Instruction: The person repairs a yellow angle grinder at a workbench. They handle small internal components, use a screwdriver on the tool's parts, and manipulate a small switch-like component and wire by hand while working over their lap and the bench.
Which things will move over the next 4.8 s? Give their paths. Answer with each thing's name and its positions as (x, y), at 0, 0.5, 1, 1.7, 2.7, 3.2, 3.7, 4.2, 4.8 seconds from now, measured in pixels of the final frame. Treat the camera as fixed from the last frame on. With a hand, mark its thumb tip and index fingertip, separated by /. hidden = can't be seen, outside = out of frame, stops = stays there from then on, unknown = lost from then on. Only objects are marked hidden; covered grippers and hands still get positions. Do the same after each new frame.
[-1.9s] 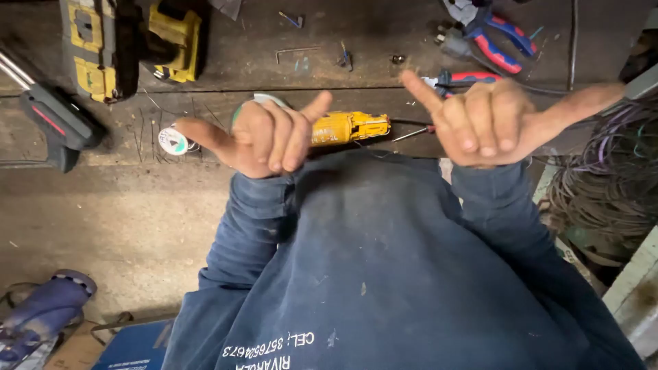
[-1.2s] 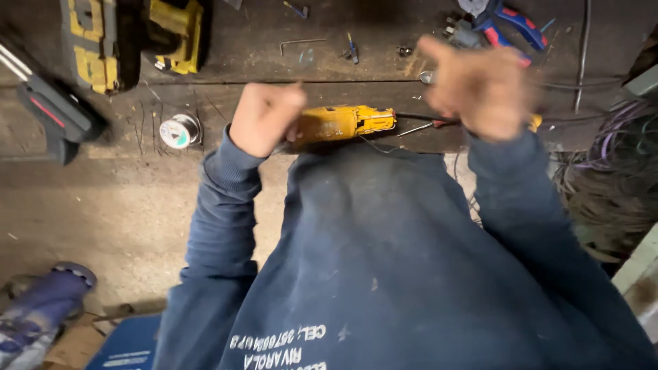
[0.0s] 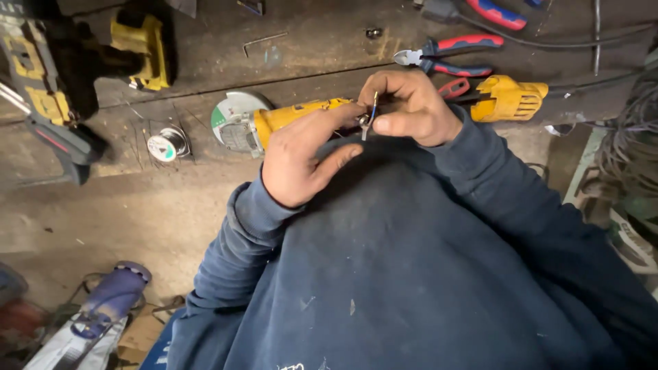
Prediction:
small brush holder with blue wire: (369, 116) (354, 130) (341, 136) (314, 154) (306, 145) (360, 147) (463, 134) (458, 131) (390, 131)
left hand: (358, 152)/(355, 105) (350, 149)/(341, 121) (338, 151)/(330, 131) (311, 167)/(309, 150) (290, 163)/(298, 136) (367, 171)/(361, 154) (448, 166)/(430, 146) (443, 147)/(439, 122) (380, 151)/(373, 125)
right hand: (380, 126)/(369, 110) (369, 132)/(357, 116) (355, 149)/(349, 131) (336, 167)/(332, 153) (323, 175)/(319, 150) (377, 169)/(367, 142) (470, 153)/(454, 134) (461, 144)/(459, 121) (395, 147)/(390, 124)

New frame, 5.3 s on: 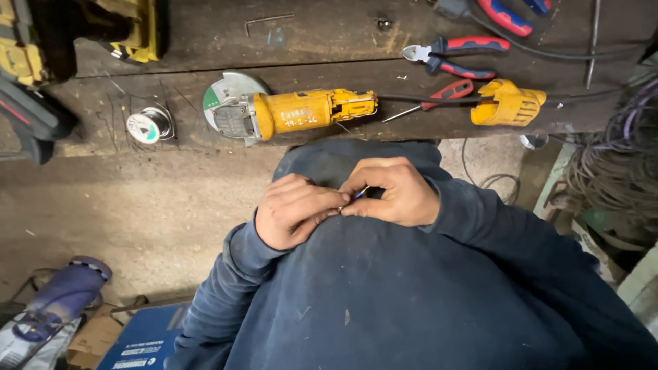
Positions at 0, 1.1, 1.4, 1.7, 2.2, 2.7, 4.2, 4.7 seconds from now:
small brush holder with blue wire: (349, 200) (336, 184) (333, 185) (333, 185) (331, 199) (331, 196) (337, 166) (338, 168)
left hand: (335, 211)/(340, 197) (330, 192)/(325, 185) (329, 193)/(320, 180) (330, 194)/(319, 179) (327, 207)/(321, 174) (323, 202)/(326, 185) (322, 169)/(325, 149) (324, 176)/(324, 156)
right hand: (348, 213)/(346, 194) (344, 194)/(339, 184) (346, 191)/(337, 180) (346, 193)/(338, 180) (344, 198)/(342, 188) (341, 194)/(337, 185) (337, 175)/(340, 161) (339, 175)/(339, 162)

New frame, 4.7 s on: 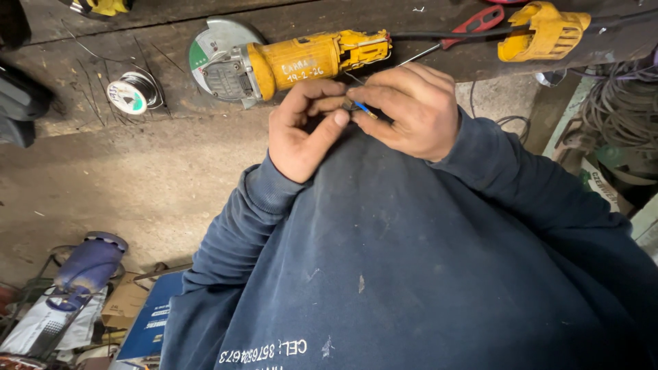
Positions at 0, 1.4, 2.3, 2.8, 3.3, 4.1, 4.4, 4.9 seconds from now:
small brush holder with blue wire: (356, 104) (367, 78) (337, 65) (336, 68) (338, 68) (342, 69) (343, 70) (338, 73)
left hand: (339, 114)/(338, 90) (338, 91)/(334, 67) (323, 75)/(319, 55) (328, 75)/(323, 52) (331, 70)/(323, 51) (333, 73)/(330, 42) (331, 76)/(327, 43) (331, 76)/(334, 40)
right hand: (357, 112)/(357, 94) (372, 79)/(377, 69) (347, 64)/(349, 58) (347, 66)/(341, 57) (344, 66)/(343, 56) (341, 64)/(348, 23) (376, 56)/(375, 45) (350, 74)/(355, 54)

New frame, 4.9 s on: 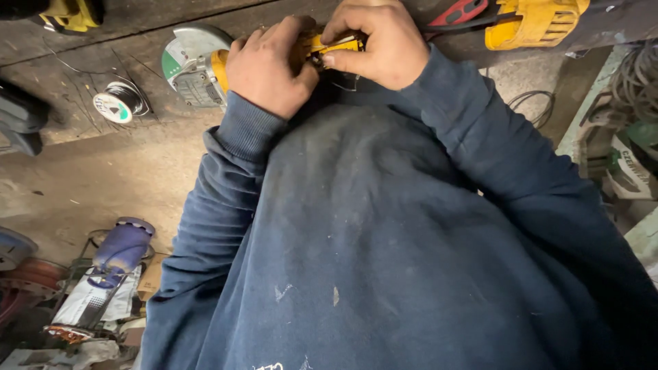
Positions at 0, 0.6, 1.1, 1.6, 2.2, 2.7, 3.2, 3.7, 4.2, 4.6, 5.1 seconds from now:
yellow angle grinder: (269, 62) (264, 63) (266, 62) (269, 63) (257, 67) (262, 68) (260, 75) (261, 71) (260, 68) (266, 70) (275, 73)
left hand: (311, 65)/(308, 25) (309, 64)/(305, 29) (310, 62)/(307, 22) (300, 81)/(297, 37) (297, 103)/(301, 73) (300, 91)/(309, 67) (297, 89)/(296, 53) (319, 98)/(324, 80) (328, 72)/(337, 45) (336, 67)/(339, 56) (345, 64)/(341, 58)
right hand: (330, 59)/(332, 37) (327, 62)/(332, 38) (326, 58)/(328, 32) (359, 37)/(346, 29) (341, 58)/(340, 44) (326, 61)/(326, 41) (355, 85)/(362, 71) (360, 63)/(352, 49) (367, 62)/(350, 35) (365, 60)/(360, 51) (369, 63)/(363, 56)

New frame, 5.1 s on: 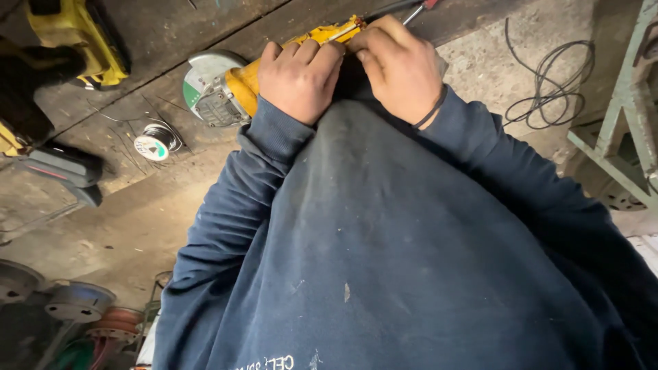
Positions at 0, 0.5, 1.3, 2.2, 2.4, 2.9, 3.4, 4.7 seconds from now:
left hand: (340, 56)/(335, 50) (345, 58)/(336, 52) (330, 67)/(327, 38) (320, 68)/(318, 40) stops
right hand: (363, 51)/(357, 45) (359, 57)/(362, 48) (376, 55)/(371, 47) (359, 45)/(356, 39) (357, 45)/(357, 41) (359, 48)/(355, 41) (357, 49)/(357, 46) (365, 42)/(371, 40)

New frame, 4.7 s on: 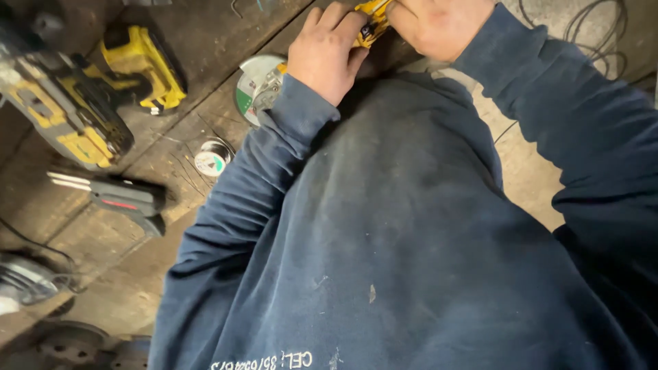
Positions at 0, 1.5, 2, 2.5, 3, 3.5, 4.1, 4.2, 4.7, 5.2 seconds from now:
yellow angle grinder: (319, 56) (360, 47) (360, 34) (360, 41) (352, 32) (350, 50) (335, 64) (335, 64) (324, 59) (322, 56)
small brush holder with blue wire: (367, 32) (415, 23) (412, 20) (413, 26) hidden hidden hidden hidden hidden hidden
left hand: (361, 51)/(360, 19) (370, 68)/(345, 25) (397, 32)/(353, 6) (404, 34)/(364, 14) (398, 27)/(360, 0) (396, 30)/(358, 9) (386, 40)/(348, 18) (387, 41)/(349, 19) (378, 28)/(339, 3) (375, 27)/(337, 0)
right hand: (408, 20)/(414, 18) (436, 16)/outside (433, 16)/outside (430, 16)/outside (425, 11)/outside (421, 21)/(416, 0) outside outside outside outside

